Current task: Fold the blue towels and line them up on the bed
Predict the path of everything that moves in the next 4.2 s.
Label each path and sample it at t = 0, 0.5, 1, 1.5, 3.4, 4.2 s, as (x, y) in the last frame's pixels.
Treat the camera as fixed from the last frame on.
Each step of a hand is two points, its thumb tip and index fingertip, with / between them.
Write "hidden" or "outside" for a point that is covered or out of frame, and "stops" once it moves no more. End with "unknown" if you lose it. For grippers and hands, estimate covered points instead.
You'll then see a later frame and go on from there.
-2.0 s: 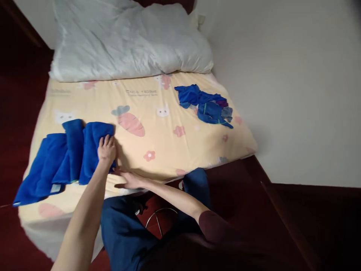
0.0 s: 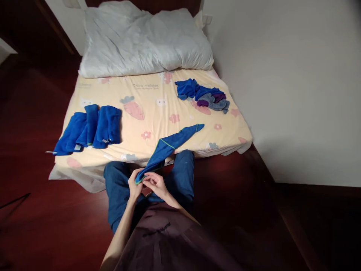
blue towel with green trim: (166, 148) (164, 151) (167, 156) (178, 163) (82, 209) (88, 215)
left hand: (143, 177)/(144, 170) (138, 184)/(142, 179) (144, 185)/(148, 184) (170, 171)/(170, 172) (30, 238)/(28, 221) outside/(11, 253)
right hand: (145, 180)/(145, 174) (167, 154)/(170, 150) (180, 150)/(180, 153) (184, 166)/(190, 174) (163, 190)/(158, 185) (132, 197)/(131, 196)

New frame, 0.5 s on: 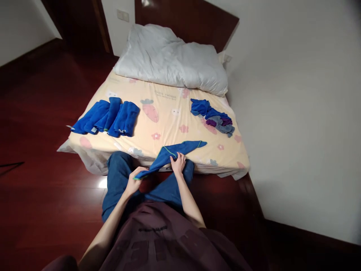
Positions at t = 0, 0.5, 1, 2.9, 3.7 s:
blue towel with green trim: (169, 154) (171, 160) (182, 167) (92, 181) (88, 192)
left hand: (144, 175)/(149, 172) (147, 178)/(151, 178) (177, 170)/(176, 171) (50, 190)/(53, 175) (22, 203)/(33, 198)
right hand: (173, 157)/(176, 154) (190, 154)/(188, 158) (197, 165)/(199, 174) (163, 188)/(159, 182) (132, 187)/(131, 186)

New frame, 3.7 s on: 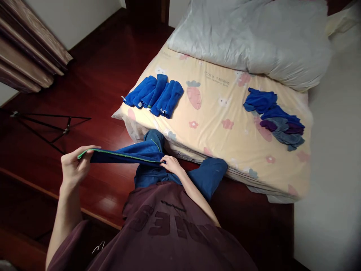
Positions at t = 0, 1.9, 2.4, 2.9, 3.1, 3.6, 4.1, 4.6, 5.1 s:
blue towel with green trim: (130, 155) (147, 164) (149, 164) (159, 160) (199, 147) (277, 121) (253, 145) (259, 113) (244, 113)
right hand: (162, 164)/(161, 163) (200, 204)/(194, 206) (203, 206)/(200, 204) (224, 192)/(220, 194) (308, 167)/(296, 164) outside outside outside (297, 147)/(291, 141)

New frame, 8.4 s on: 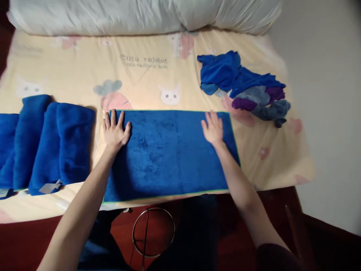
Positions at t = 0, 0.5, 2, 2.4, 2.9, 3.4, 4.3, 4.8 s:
blue towel with green trim: (172, 154) (172, 154) (172, 154) (172, 154) (180, 151) (181, 151) (192, 185) hidden
left hand: (131, 124)/(123, 112) (136, 165)/(131, 149) outside/(86, 265) (158, 175)/(159, 168) (176, 113)/(175, 108) (182, 106)/(179, 104) (166, 49)/(167, 49) unknown
right hand: (202, 122)/(205, 113) (213, 156)/(216, 142) (183, 208)/(181, 206) (186, 198)/(182, 197) (186, 197)/(181, 194) (189, 198)/(183, 195) (252, 245)/(238, 227) unknown

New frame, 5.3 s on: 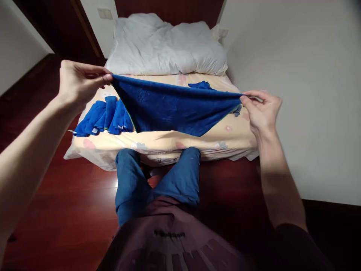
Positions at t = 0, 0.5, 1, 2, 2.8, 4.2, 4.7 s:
blue towel with green trim: (172, 108) (170, 142) (173, 114) (170, 124) (168, 129) stops
left hand: (118, 80)/(110, 73) (113, 122)/(113, 119) (134, 87)/(134, 86) (145, 137)/(144, 137) (147, 130)/(143, 131) (150, 112)/(148, 112) (148, 112)/(147, 111)
right hand: (240, 97)/(242, 94) (227, 135)/(232, 130) (214, 99)/(217, 97) (194, 138)/(196, 137) (192, 133)/(195, 132) (185, 114)/(188, 114) unknown

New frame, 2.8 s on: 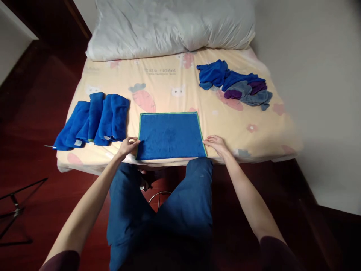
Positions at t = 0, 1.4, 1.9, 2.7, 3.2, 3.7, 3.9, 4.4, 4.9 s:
left hand: (141, 141)/(137, 139) (145, 112)/(144, 111) (143, 112)/(141, 111) (168, 120)/(167, 112) (164, 120)/(161, 111) (147, 142)/(144, 131) (141, 152)/(139, 141) (129, 165)/(132, 157) (133, 156)/(137, 152)
right hand: (202, 142)/(207, 139) (192, 112)/(196, 111) unknown

